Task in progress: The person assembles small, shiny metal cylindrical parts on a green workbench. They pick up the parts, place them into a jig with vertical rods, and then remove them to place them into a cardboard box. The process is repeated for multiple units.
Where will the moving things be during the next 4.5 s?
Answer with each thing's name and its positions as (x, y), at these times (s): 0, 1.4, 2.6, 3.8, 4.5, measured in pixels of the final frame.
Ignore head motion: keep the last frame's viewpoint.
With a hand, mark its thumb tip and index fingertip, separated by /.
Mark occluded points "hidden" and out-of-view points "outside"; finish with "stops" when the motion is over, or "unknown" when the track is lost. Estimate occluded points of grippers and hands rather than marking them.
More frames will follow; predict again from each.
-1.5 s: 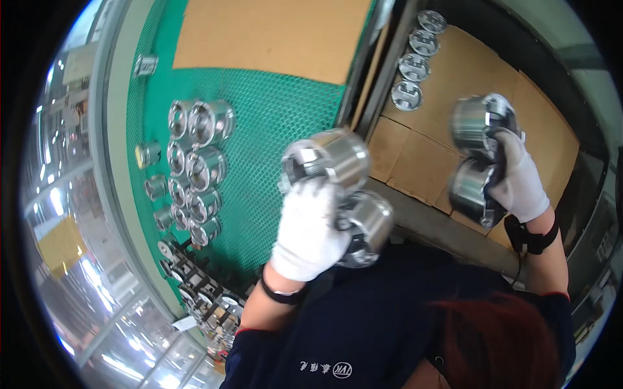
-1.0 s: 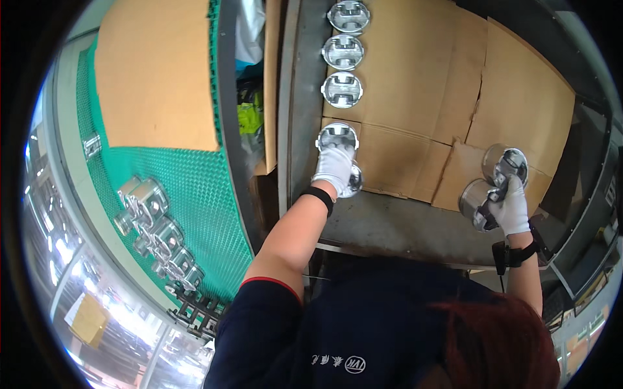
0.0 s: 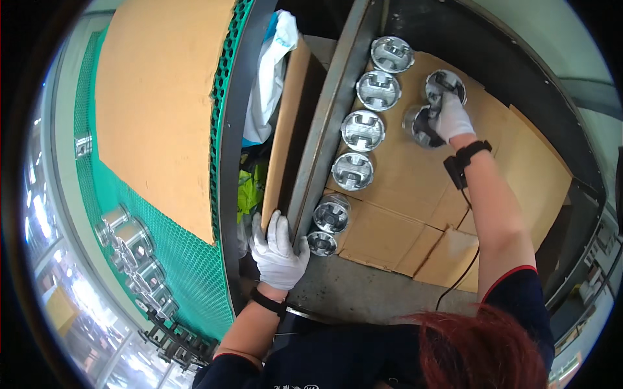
pair of shiny metal pistons: (434, 108) (422, 87) stops
pair of shiny metal pistons: (125, 233) (125, 233) (359, 343) (488, 131) (489, 126)
pair of shiny metal pistons: (143, 272) (143, 272) (145, 280) (455, 107) (459, 105)
left hand: (300, 240)/(281, 215) (141, 269)/(110, 261) (146, 277)/(133, 265) (455, 104)/(463, 95) (392, 207)/(402, 175)
right hand: (435, 112)/(442, 98) (281, 227)/(246, 187) (380, 354)/(370, 340) (491, 136)/(490, 125) (490, 173)/(507, 149)

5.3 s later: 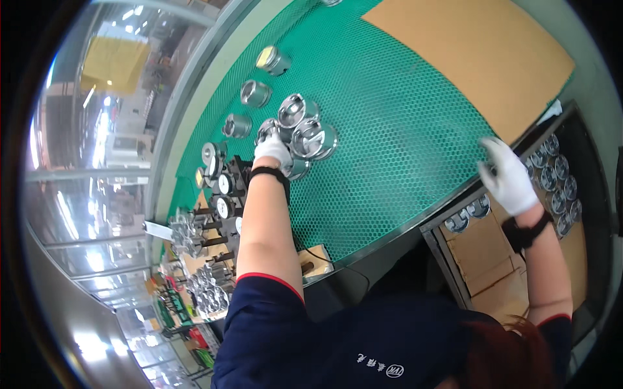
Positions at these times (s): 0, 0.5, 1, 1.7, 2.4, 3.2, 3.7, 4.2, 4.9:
pair of shiny metal pistons: (307, 126) (315, 123) (472, 215) (545, 330) (557, 301) (570, 250) stops
pair of shiny metal pistons: (283, 150) (287, 144) (281, 156) (576, 254) (565, 226) (570, 231) stops
left hand: (285, 151)/(272, 132) (298, 143)/(286, 126) (288, 146)/(282, 130) (577, 258)/(583, 228) (568, 227)/(573, 224) (562, 249)/(577, 240) unknown
right hand: (486, 166)/(485, 143) (316, 127)/(301, 112) (478, 229)/(478, 199) (543, 332)/(553, 325) (554, 303)/(562, 297) (570, 253)/(573, 246) (514, 333)/(525, 328) (499, 355)/(513, 352) (473, 301)/(482, 284)

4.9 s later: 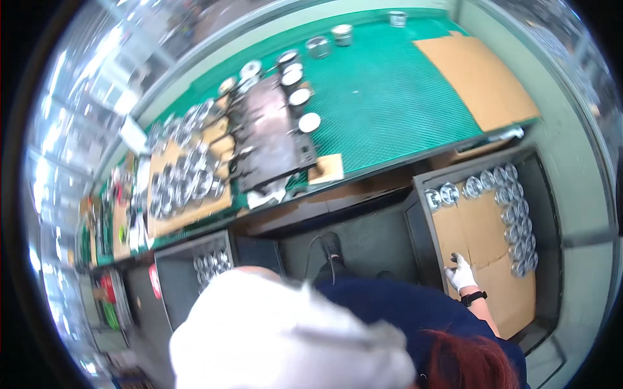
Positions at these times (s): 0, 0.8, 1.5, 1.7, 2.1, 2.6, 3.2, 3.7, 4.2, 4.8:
shiny metal piston: (208, 186) (211, 183) (222, 148) (239, 142) (245, 138) (252, 128) (251, 126) (252, 118) (335, 74) (307, 67)
shiny metal piston: (187, 194) (187, 194) (187, 194) (187, 194) (187, 194) (187, 194) (187, 194) (187, 194) (192, 192) (199, 206)
left hand: (415, 372)/(471, 351) (227, 187)/(222, 183) (228, 168)/(241, 158) (242, 173)/(245, 156) (268, 166)/(256, 130) (275, 155)/(260, 121) (275, 154)/(260, 120) (260, 141)/(272, 133) (206, 196)/(187, 185) (202, 190)/(199, 200)
right hand: (446, 269)/(454, 256) (359, 171)/(362, 151) (245, 175)/(251, 120) (266, 165)/(257, 115) (271, 159)/(256, 122) (290, 169)/(305, 145) (289, 168)/(305, 143) (293, 137)/(292, 107) (359, 78)/(360, 83) (362, 76)/(367, 75)

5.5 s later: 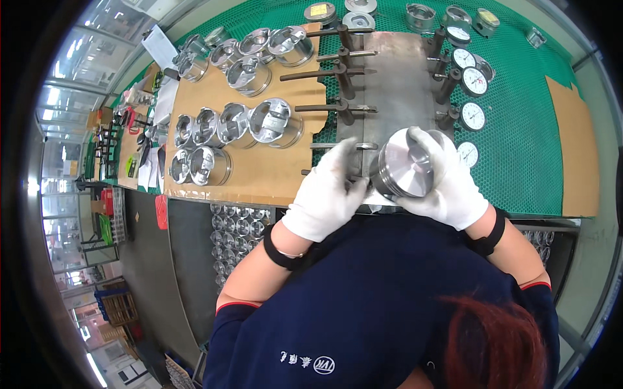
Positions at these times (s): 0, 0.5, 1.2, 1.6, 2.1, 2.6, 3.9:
shiny metal piston: (404, 164) (411, 150) (411, 141) (412, 141) (526, 148) (503, 86) (504, 82)
shiny metal piston: (275, 123) (275, 123) (275, 123) (275, 123) (275, 123) (273, 119) (407, 160)
left hand: (368, 183)/(360, 145) (405, 176)/(403, 122) (402, 168)/(402, 114) (404, 166)/(404, 114) (361, 133)/(343, 94) (293, 122)/(284, 117) (396, 186)/(398, 131)
right hand: (404, 201)/(415, 128) (417, 199)/(427, 165) (418, 197)/(429, 161) (417, 197)/(431, 160) (531, 157)/(523, 142) (509, 88)/(503, 89) (406, 187)/(413, 125)

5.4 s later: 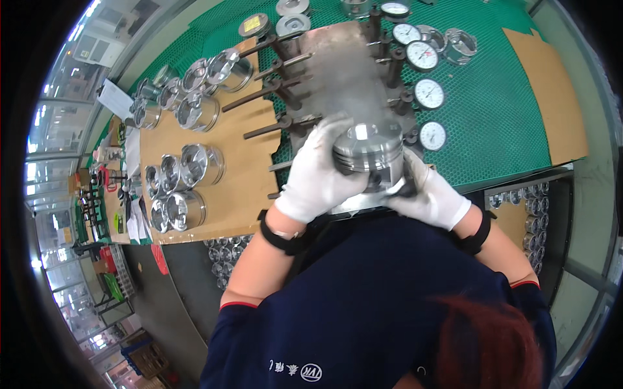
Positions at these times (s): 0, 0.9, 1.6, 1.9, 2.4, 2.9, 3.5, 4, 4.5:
shiny metal piston: (369, 156) (486, 63) (486, 53) stops
shiny metal piston: (201, 164) (197, 168) (267, 184) (360, 182) (369, 153) (368, 139) (367, 139) (477, 138) (381, 158)
left hand: (362, 166)/(354, 122) (208, 177)/(194, 173) (235, 188)/(244, 175) (322, 178)/(333, 161) (369, 178)/(352, 126) (367, 170)/(352, 114) (365, 164)/(350, 121) (447, 192)/(415, 82) (393, 190)/(381, 120)
right hand: (389, 206)/(398, 147) (492, 63)/(486, 63) (471, 124)/(460, 86) (377, 217)/(368, 131) (393, 191)/(396, 141) (392, 191)/(397, 147) (389, 195)/(397, 142) (472, 137)/(447, 114) (440, 167)/(428, 156)

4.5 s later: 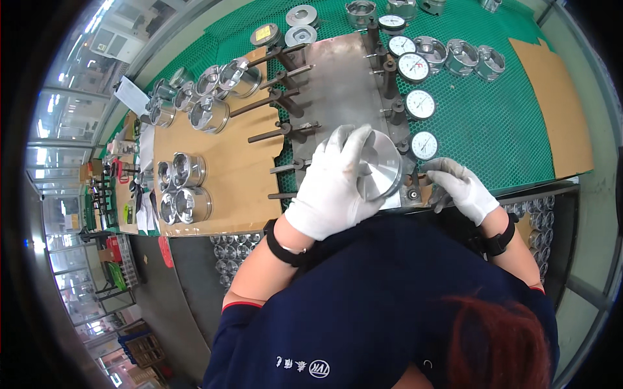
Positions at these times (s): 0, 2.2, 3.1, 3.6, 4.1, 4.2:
shiny metal piston: (370, 165) (356, 147) stops
left hand: (381, 196)/(369, 130) (343, 181)/(336, 125) (365, 180)/(343, 125) (364, 179)/(343, 123) (359, 178)/(343, 122) (359, 178)/(343, 122)
right hand: (431, 176)/(421, 165) (381, 200)/(393, 163) stops

